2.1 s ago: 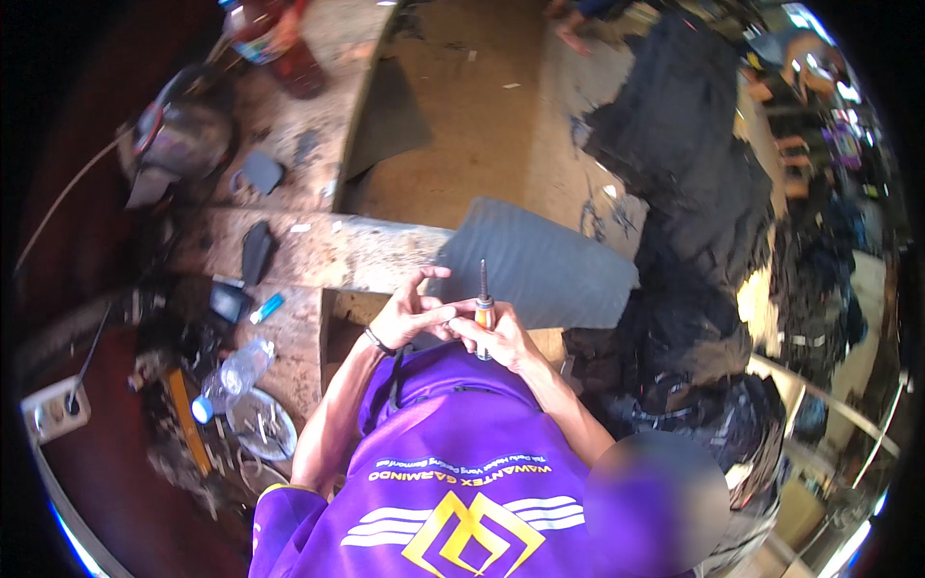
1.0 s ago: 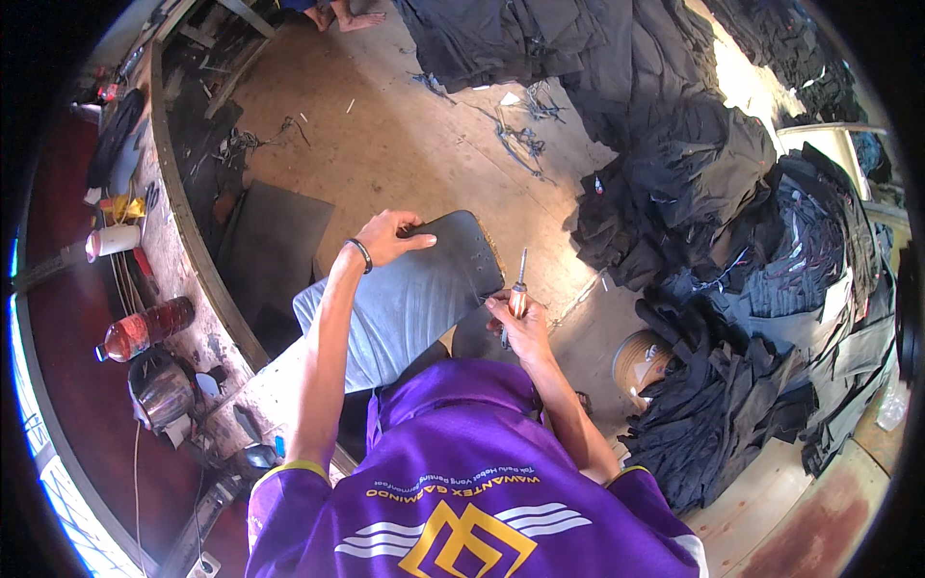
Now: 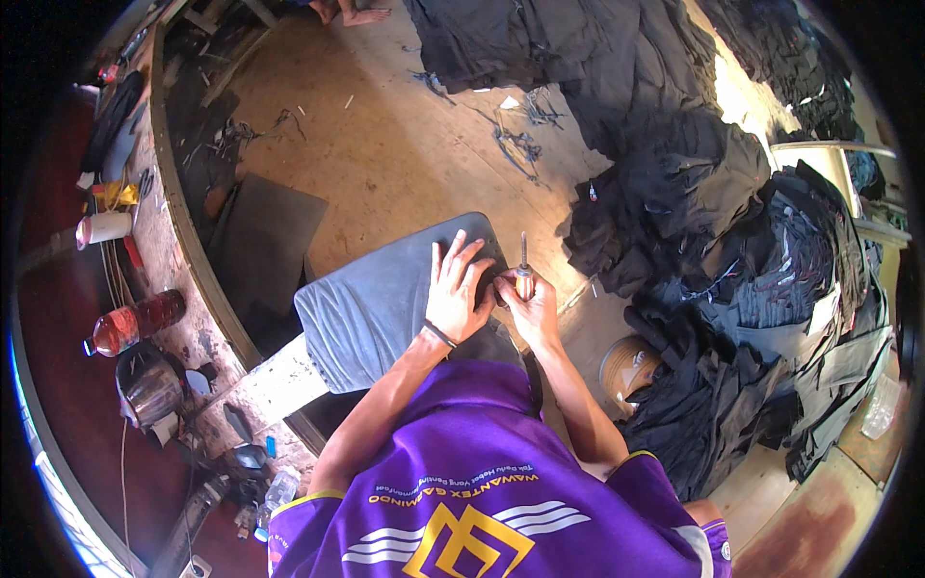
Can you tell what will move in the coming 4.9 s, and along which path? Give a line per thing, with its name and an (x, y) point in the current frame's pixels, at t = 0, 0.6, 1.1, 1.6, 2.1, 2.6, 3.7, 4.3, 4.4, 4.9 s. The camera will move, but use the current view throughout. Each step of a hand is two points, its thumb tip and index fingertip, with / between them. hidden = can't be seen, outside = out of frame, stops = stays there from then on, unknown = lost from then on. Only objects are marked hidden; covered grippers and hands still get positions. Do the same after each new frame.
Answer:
orange-handled screwdriver: (525, 280) (514, 269) (527, 289) (506, 278) (495, 279) (496, 282) (492, 279) (497, 276) stops
left hand: (486, 288)/(490, 262) (487, 283)/(490, 271) (492, 278)/(492, 269) (497, 273)/(494, 268) stops
right hand: (499, 281)/(500, 279) (498, 285)/(507, 278) (538, 303)/(531, 280) (522, 302)/(509, 278) (500, 283)/(516, 266) (501, 285)/(508, 267) (497, 290)/(504, 269) (506, 279)/(510, 263) (508, 277)/(513, 258) (518, 289)/(517, 271)

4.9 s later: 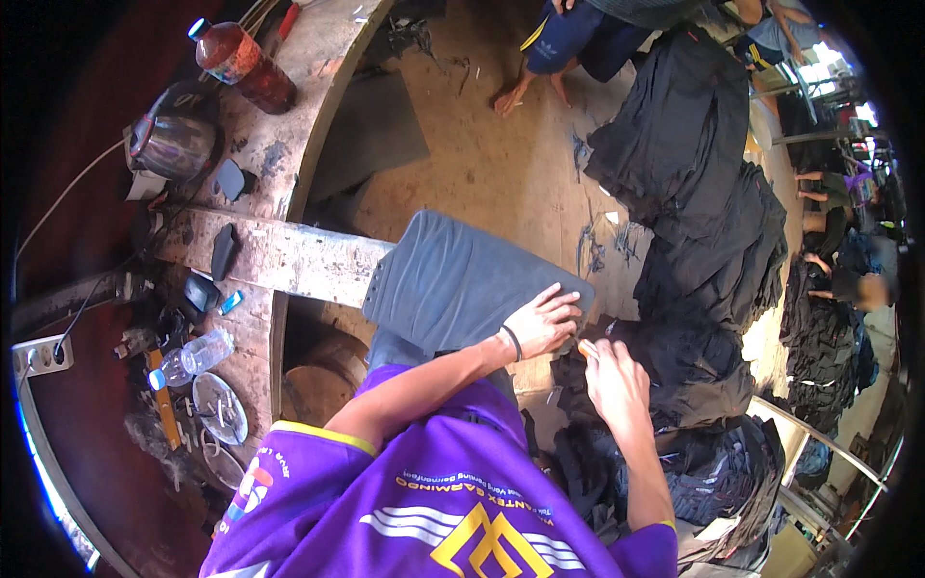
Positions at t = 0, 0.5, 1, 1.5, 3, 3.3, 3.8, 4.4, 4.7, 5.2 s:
orange-handled screwdriver: (587, 348) (530, 341) (514, 345) (514, 344) (595, 356) (591, 344) stops
right hand: (595, 364)/(601, 351) (534, 365)/(540, 335) (520, 370)/(521, 340) (530, 370)/(527, 344) (601, 373)/(603, 352) (603, 366)/(598, 344) (593, 343)/(597, 332) (589, 335)/(603, 336) stops

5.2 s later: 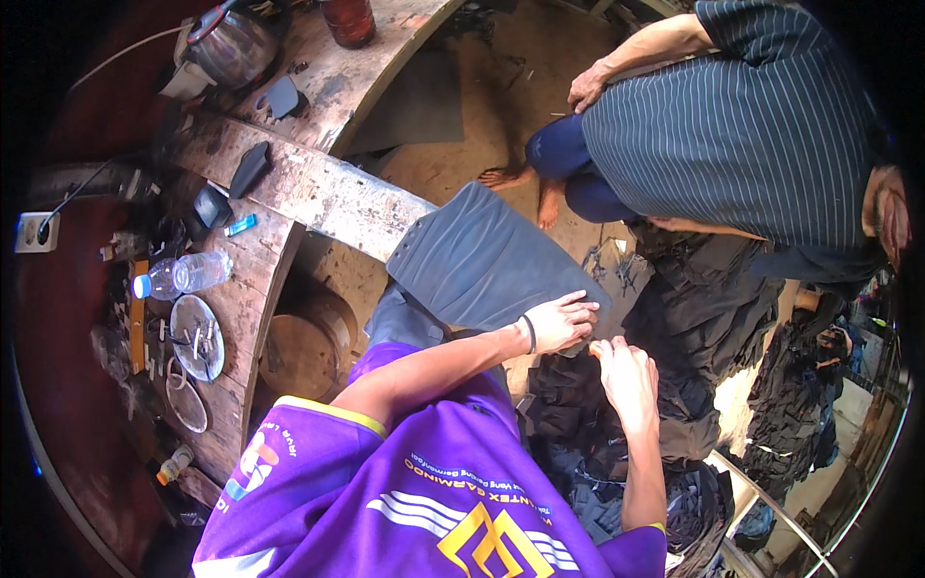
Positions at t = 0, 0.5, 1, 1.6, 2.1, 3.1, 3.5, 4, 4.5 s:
orange-handled screwdriver: (597, 348) (569, 335) (518, 355) (597, 383) (609, 366) (608, 333) (605, 333) (627, 345) (617, 354)
left hand: (578, 342)/(585, 330) (488, 345)/(513, 308) (433, 350)/(453, 322) (486, 349)/(511, 320) (576, 342)/(584, 326) (582, 338)/(579, 347) (575, 325)/(554, 317) (578, 332)/(563, 320) (589, 340)/(568, 331)
right hand: (603, 347)/(614, 351) (568, 348)/(581, 333) (521, 364)/(530, 349) (594, 400)/(607, 387) (613, 383)/(623, 366) (592, 331)/(588, 343) (591, 327)/(587, 344) (626, 359)/(634, 343) (629, 366)/(625, 347)

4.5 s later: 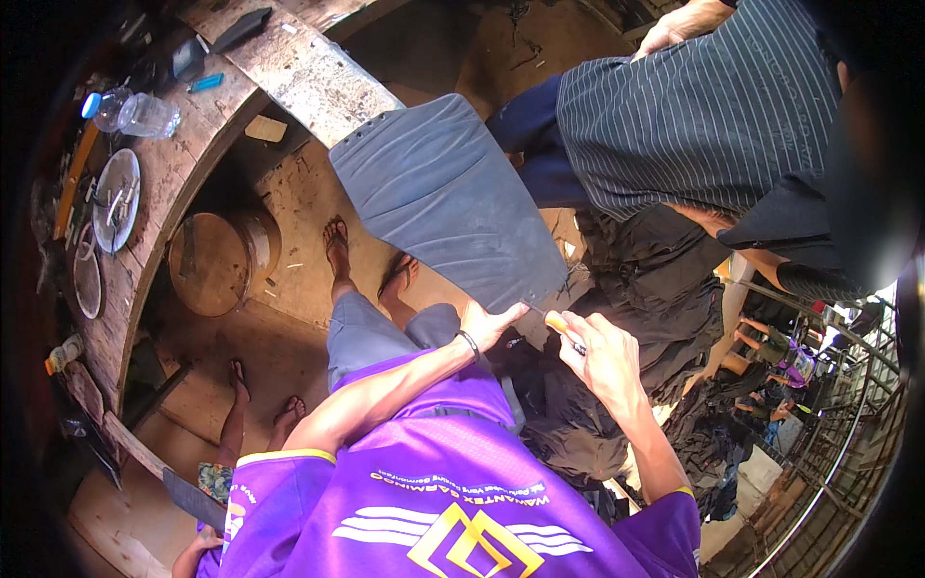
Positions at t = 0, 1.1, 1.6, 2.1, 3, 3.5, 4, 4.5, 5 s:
orange-handled screwdriver: (558, 322) (549, 302) (550, 309) (544, 304) (538, 292) stops
left hand: (524, 309)/(501, 297) (529, 303)/(509, 294) (529, 301)/(513, 287) (531, 286)/(530, 274) (530, 269)/(531, 260) stops
right hand: (568, 340)/(568, 316) (564, 314)/(555, 295) (568, 326)/(558, 306) (573, 319)/(557, 298) (549, 303)/(555, 286) (555, 300)/(549, 288) (545, 294)/(543, 280) (549, 300)/(545, 287) (555, 298)/(548, 285)

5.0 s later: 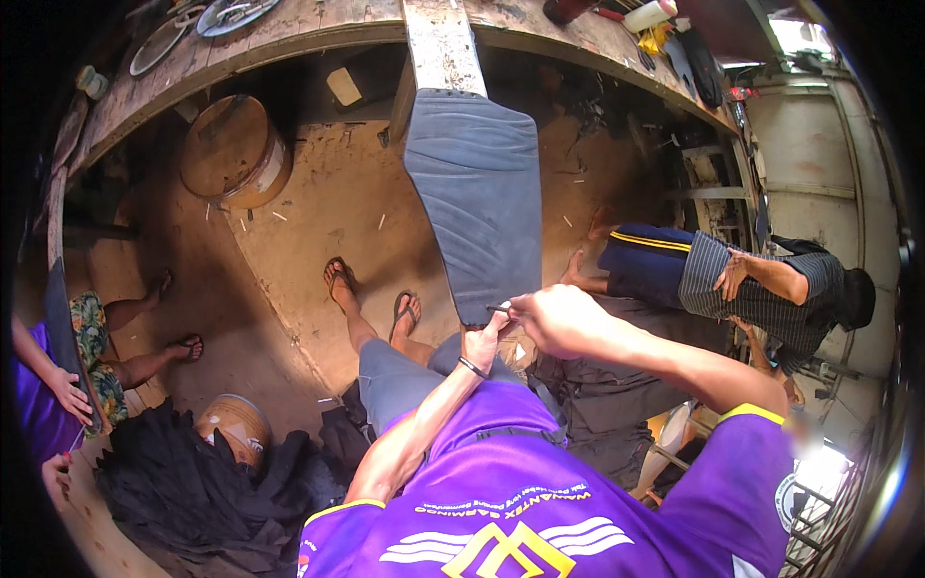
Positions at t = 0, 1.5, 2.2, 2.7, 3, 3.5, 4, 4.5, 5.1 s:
orange-handled screwdriver: (517, 309) (519, 317) (540, 289) (541, 295) (536, 291) (538, 290) (493, 387) (458, 360) (471, 354)
left hand: (500, 306)/(509, 304) (498, 313)/(504, 309) (448, 251)/(441, 245) (411, 114)/(391, 120) (397, 96)/(374, 104) (385, 101)/(368, 104) (514, 189)/(541, 176) (504, 318)/(514, 307) (479, 326)/(492, 319)
right hand: (527, 323)/(523, 312) (514, 317)/(519, 310) (523, 286)/(526, 295) (525, 281)/(526, 295) (520, 279)/(520, 302) (534, 285)/(529, 301) (491, 352)/(503, 371) (469, 338)/(458, 346) (457, 357)/(475, 356)

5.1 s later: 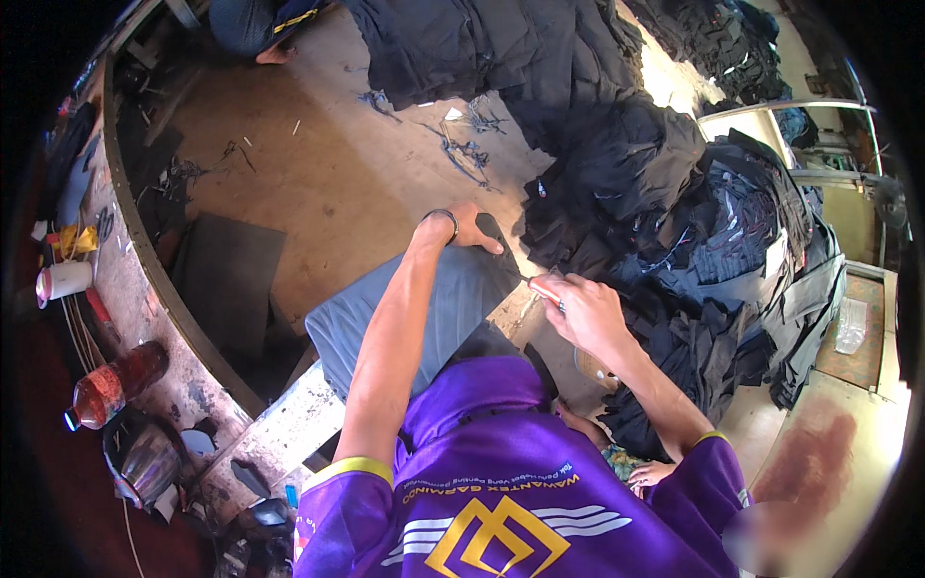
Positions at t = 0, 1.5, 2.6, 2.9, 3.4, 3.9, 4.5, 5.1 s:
orange-handled screwdriver: (543, 288) (508, 271) (364, 270) (347, 268) (338, 281) (336, 275) (336, 277) (332, 287)
left hand: (498, 255)/(473, 226) (497, 250)/(487, 226) (330, 330)/(304, 326) (356, 402)/(359, 407) (365, 399)/(383, 408) (366, 398)/(378, 400) (378, 392)/(385, 397) (374, 391)/(381, 393)
right hand: (552, 303)/(543, 281) (517, 295)/(517, 292) (366, 285)/(370, 265) (350, 286)/(361, 267) (344, 297)/(354, 279) (337, 299)/(350, 277) (334, 299)/(348, 278) (325, 305)/(338, 285)

